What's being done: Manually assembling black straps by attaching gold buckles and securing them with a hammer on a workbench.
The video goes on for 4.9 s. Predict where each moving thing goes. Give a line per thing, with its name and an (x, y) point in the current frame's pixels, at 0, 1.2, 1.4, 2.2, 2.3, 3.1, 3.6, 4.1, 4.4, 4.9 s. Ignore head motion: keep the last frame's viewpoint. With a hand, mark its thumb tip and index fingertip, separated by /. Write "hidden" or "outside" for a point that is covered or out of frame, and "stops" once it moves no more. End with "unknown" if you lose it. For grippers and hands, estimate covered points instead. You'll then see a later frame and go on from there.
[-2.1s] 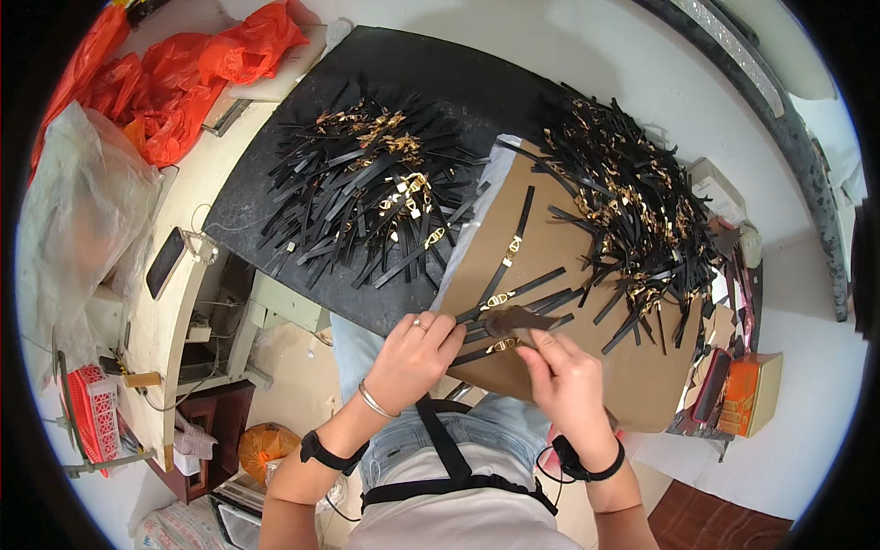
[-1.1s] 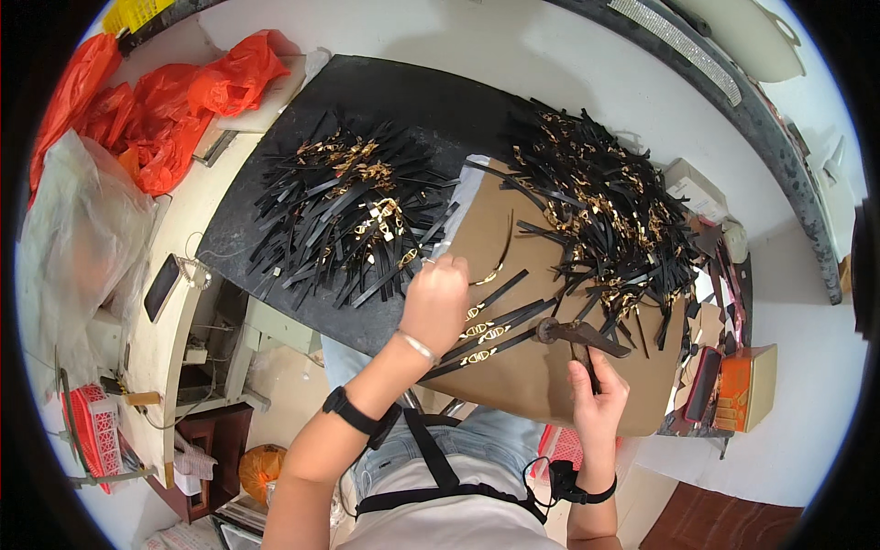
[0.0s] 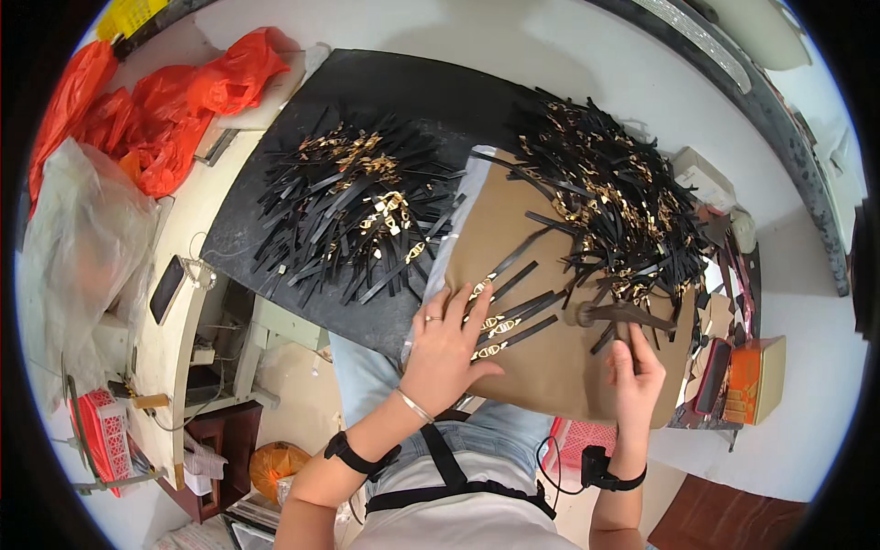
hammer with dark handle: (622, 331) (625, 360) (623, 359) (617, 351) (621, 352) (635, 377) (660, 390) (622, 385) (618, 380) (616, 379)
bunch of black buckled straps: (491, 331) (466, 299) (440, 264) hidden hidden hidden hidden hidden hidden hidden
bunch of black buckled straps: hidden hidden hidden (607, 269) (602, 269) (539, 280) (509, 315) (512, 315) (513, 315) (517, 309)
short plain black strip: hidden hidden hidden hidden hidden (528, 316) (505, 346) stops
left hand: (495, 363)/(486, 289) (459, 310)/(448, 298) (431, 268)/(418, 260) (602, 266)/(597, 253) (587, 261)/(583, 255) (490, 295)/(491, 270) (463, 340)/(452, 326) (492, 310)/(483, 306) (493, 307)/(486, 304) (482, 317)/(488, 306)
right hand: (615, 345)/(624, 322) (633, 362)/(635, 345) (628, 361)/(631, 344) (618, 359)/(620, 340) (619, 360)/(622, 341) (635, 382)/(640, 366) (656, 396)/(666, 381) (617, 399)/(629, 375) (612, 392)/(624, 369) (613, 388)/(624, 366)

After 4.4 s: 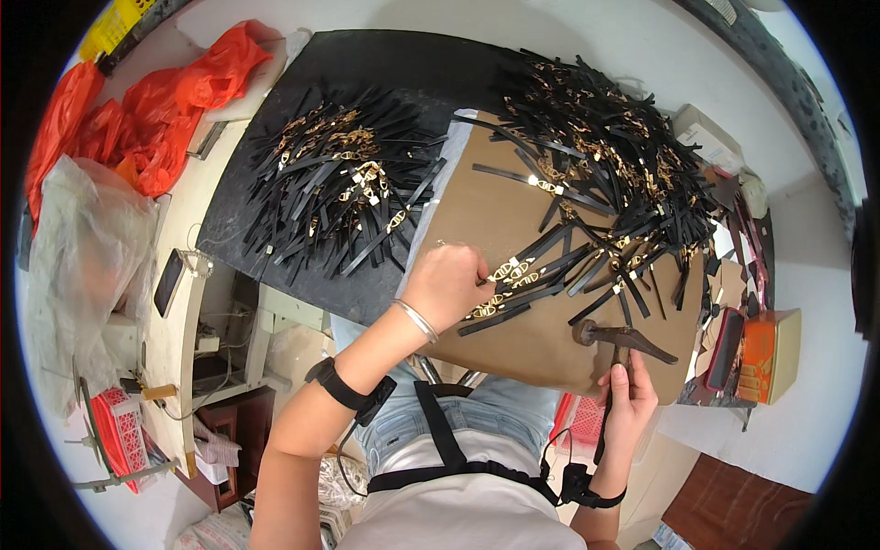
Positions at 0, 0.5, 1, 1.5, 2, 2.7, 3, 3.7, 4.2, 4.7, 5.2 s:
hammer with dark handle: (622, 355) (620, 354) (607, 350) (608, 350) (543, 344) (544, 322) (538, 311) (567, 259) (543, 249) (506, 250) (648, 326)
left hand: (482, 278)/(475, 275) (467, 288)/(473, 277) (492, 297)/(482, 287) (467, 286)/(459, 280) (444, 325)/(444, 319) (443, 325)/(442, 316) (446, 318)/(447, 300) (453, 311)/(453, 285) (452, 313)/(451, 285) (458, 313)/(450, 277) (508, 327)/(496, 246)
right hand: (615, 368)/(628, 343) (616, 363)/(628, 340) (596, 361)/(611, 341) (601, 361)/(612, 344) (532, 361)/(540, 332) (540, 334)/(545, 311) (530, 333)/(537, 308) (560, 273)/(574, 248) (542, 266)/(552, 238) (510, 267)/(519, 243) (645, 330)/(653, 311)

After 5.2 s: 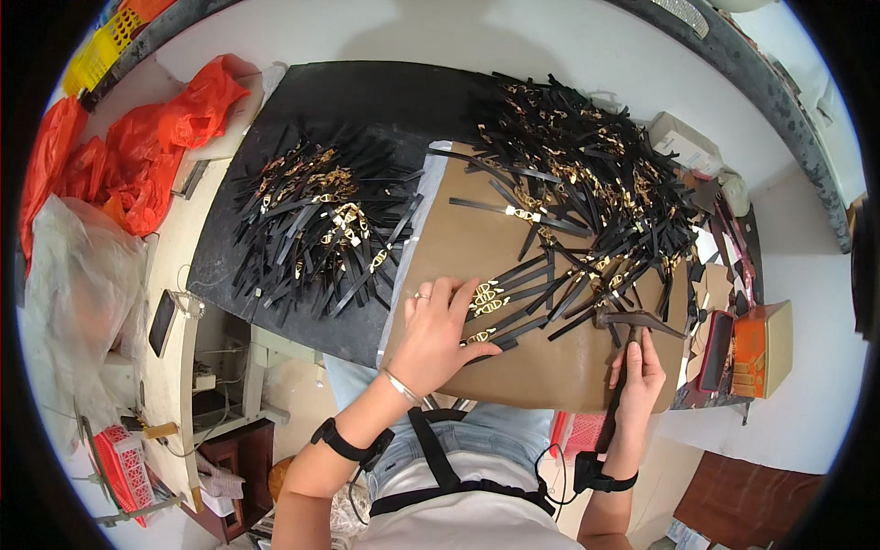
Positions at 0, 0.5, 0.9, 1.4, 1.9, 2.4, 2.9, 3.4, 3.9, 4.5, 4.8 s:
hammer with dark handle: (634, 340) (626, 342) (618, 341) (607, 338) (615, 337) (623, 342) (625, 341) (627, 342) (628, 342) (626, 343) (628, 351)
bunch of black buckled straps: (484, 305) (489, 309) (409, 244) hidden hidden hidden hidden hidden hidden hidden hidden
bunch of black buckled straps: hidden hidden hidden (535, 216) (500, 267) (475, 303) (481, 292) (481, 303) (482, 304) (457, 328) (453, 329)
left hand: (494, 354)/(476, 278) (475, 326)/(476, 299) (393, 275)/(390, 255) (521, 249)/(532, 200) (487, 286)/(482, 268) (439, 307)/(453, 277) (465, 265)/(462, 264) (473, 332)/(473, 322) (474, 325)/(467, 306) (427, 376)/(448, 348) (420, 377)/(440, 350)
right hand: (631, 344)/(639, 324) (631, 343)/(630, 325) (626, 344)/(624, 326) (609, 342)/(608, 324) (621, 341)/(617, 323) (629, 343)/(629, 325) (630, 344)/(633, 325) (630, 344)/(633, 325) (630, 344)/(632, 326) (630, 344)/(632, 326) (632, 354)/(633, 333)

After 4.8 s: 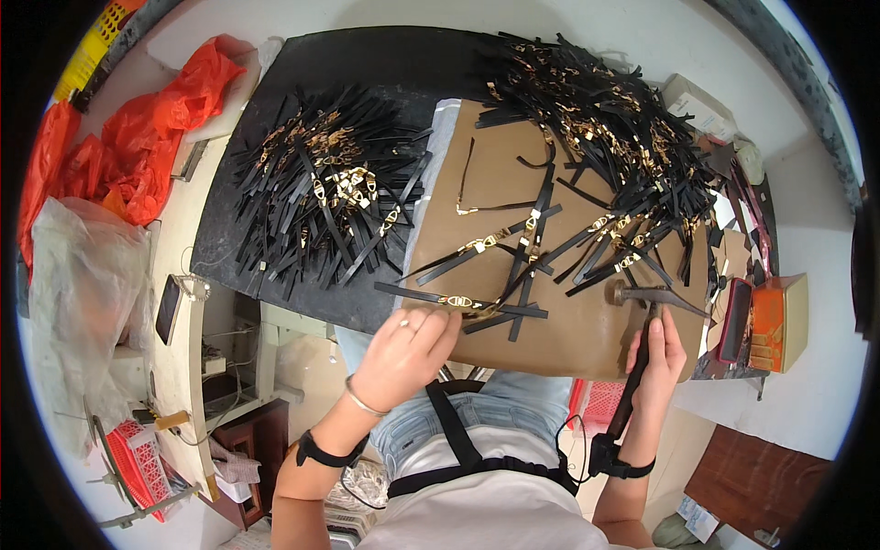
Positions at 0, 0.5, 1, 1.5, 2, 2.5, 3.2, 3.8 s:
hammer with dark handle: (652, 316) (535, 350) (513, 329) (474, 325) (578, 259) (592, 275) (540, 233) (613, 273)
bunch of black buckled straps: (470, 293) (461, 297) (457, 294) (454, 281) (476, 274) stops
left hand: (437, 345)/(457, 316) (409, 316)/(414, 305) (415, 316)/(414, 307) (405, 273)/(403, 266) (462, 255)/(462, 243) (439, 256)/(441, 242) (442, 251)/(441, 248) (450, 285)/(441, 257)
right hand: (656, 319)/(656, 298) (520, 369)/(522, 335) (507, 355)/(509, 332) (467, 342)/(463, 302) (578, 275)/(587, 252) (587, 296)/(598, 265) (529, 254)/(538, 225) (604, 292)/(616, 262)

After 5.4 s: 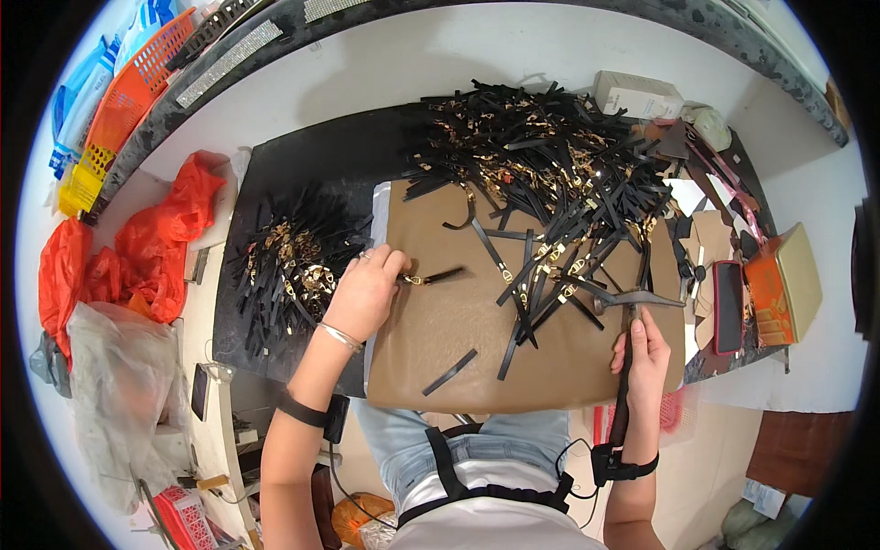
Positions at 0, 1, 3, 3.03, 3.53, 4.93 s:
hammer with dark handle: (634, 319) (634, 321) (484, 365) (483, 368) (470, 331) (609, 344)
bunch of black buckled straps: (536, 268) (501, 297) (460, 329) (461, 329) (467, 326) (472, 317)
left hand: (392, 288)/(400, 276) (442, 334)/(452, 309) (403, 339)/(400, 334) (403, 338)/(400, 334) (405, 333)/(405, 332) (475, 269)/(470, 266)
right hand: (638, 320)/(637, 303) (638, 323)/(637, 306) (488, 379)/(487, 358) (487, 380)/(486, 359) (476, 346)/(478, 320) (600, 358)/(613, 330)

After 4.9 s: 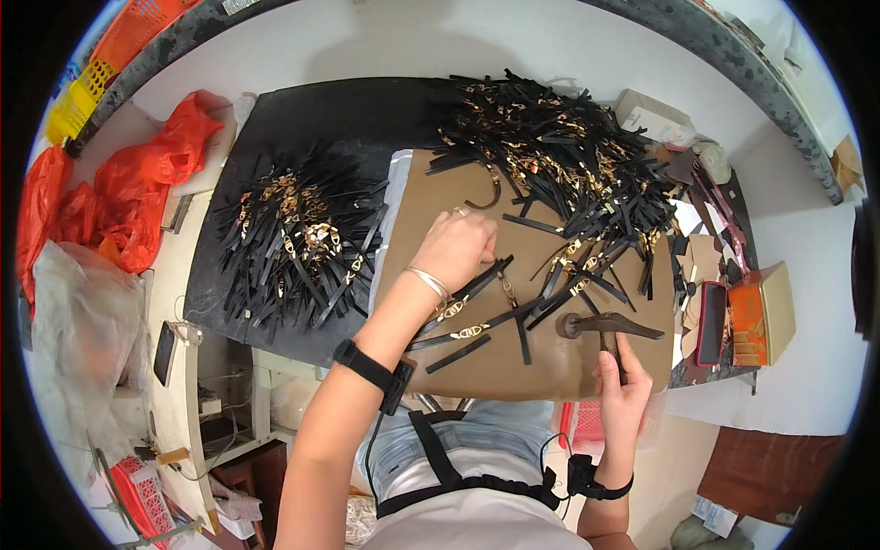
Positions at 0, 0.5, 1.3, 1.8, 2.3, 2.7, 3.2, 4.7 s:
hammer with dark handle: (610, 342) (521, 296) (442, 248) (609, 306) (619, 332) (656, 328) (653, 341) (653, 341)
bunch of black buckled straps: (470, 302) (444, 299) (444, 300) (448, 309) (446, 297) (452, 284) (394, 239) hidden
short plain black strip: (458, 353) (458, 353) (458, 353) (458, 353) (458, 353) (458, 353) (444, 366) hidden
left hand: (488, 253)/(483, 250) (407, 284)/(399, 288) (410, 278)/(400, 279) (468, 349)/(427, 261) (449, 316)/(429, 280) (430, 296)/(432, 285) (382, 258)/(391, 248) (437, 313)/(432, 272)
right hand: (601, 355)/(613, 330) (520, 312)/(530, 282) (452, 266)/(458, 238) (607, 316)/(616, 291) (623, 336)/(627, 317) (656, 331)/(660, 312) (461, 369)/(463, 359) (519, 263)/(487, 242)

